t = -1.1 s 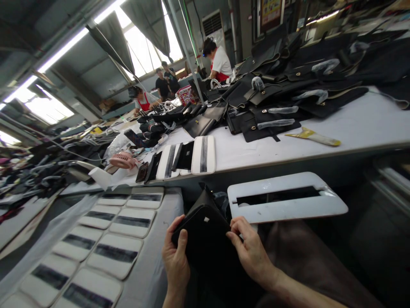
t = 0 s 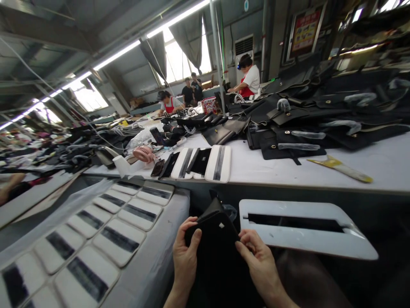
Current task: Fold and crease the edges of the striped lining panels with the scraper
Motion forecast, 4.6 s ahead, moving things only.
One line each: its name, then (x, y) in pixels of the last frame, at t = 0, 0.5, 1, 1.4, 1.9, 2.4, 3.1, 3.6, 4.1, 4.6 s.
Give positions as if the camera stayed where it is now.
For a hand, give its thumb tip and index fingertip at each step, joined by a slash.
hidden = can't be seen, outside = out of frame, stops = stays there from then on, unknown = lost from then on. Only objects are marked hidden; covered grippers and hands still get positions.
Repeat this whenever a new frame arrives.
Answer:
black bag with small metal studs: (215, 250) (216, 251) (215, 253) (217, 254) (218, 251) (220, 243) (216, 241) (218, 234) (215, 241) (213, 242)
left hand: (198, 231)/(196, 227) (198, 228)/(195, 224) (199, 248)/(185, 233) (200, 248)/(187, 233) (206, 245)/(192, 227) (203, 246)/(197, 236) (194, 227)/(193, 225) (198, 223)/(194, 225) (197, 222)/(196, 228) (201, 225)/(198, 215)
right hand: (238, 241)/(244, 251) (233, 239)/(242, 246) (230, 234)/(231, 215) (230, 234)/(233, 219) (230, 236)/(226, 235) (229, 215)/(228, 211) (231, 211)/(234, 207) (231, 208)/(230, 209) (228, 212)/(229, 213) (223, 215)/(223, 215)

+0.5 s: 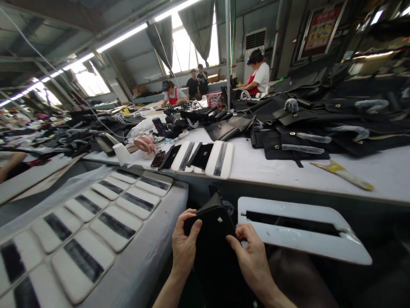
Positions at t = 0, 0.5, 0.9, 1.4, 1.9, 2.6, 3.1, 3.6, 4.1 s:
black bag with small metal studs: (213, 244) (212, 246) (214, 247) (215, 245) (217, 237) (214, 235) (216, 228) (213, 234) (211, 235)
left hand: (197, 220)/(194, 217) (196, 240)/(183, 225) (197, 240)/(185, 225) (204, 238)/(190, 219) (201, 239)/(195, 228) (193, 219)/(191, 217) (197, 216)/(192, 217) (197, 215)/(194, 221) (200, 218)/(197, 208)
right hand: (231, 234)/(239, 242) (229, 229)/(230, 211) (228, 229)/(232, 214) (229, 231)/(224, 230) (228, 210)/(227, 206) (231, 207)/(234, 203) (232, 204)/(230, 204) (228, 207)/(228, 209) (222, 210)/(223, 210)

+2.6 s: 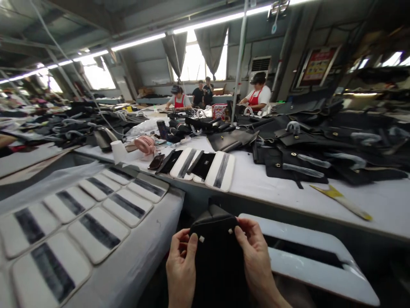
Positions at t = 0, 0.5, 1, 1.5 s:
left hand: (195, 236)/(190, 232) (200, 233)/(193, 233) (201, 232)/(195, 238) (203, 236)/(199, 224)
right hand: (238, 226)/(239, 221) (240, 223)/(236, 223) (235, 227)/(233, 227) (228, 228)/(227, 228)

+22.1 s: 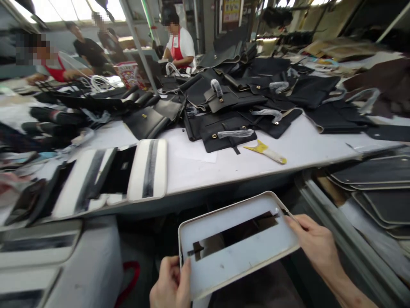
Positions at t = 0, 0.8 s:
pale slotted template board: (236, 240) (216, 225)

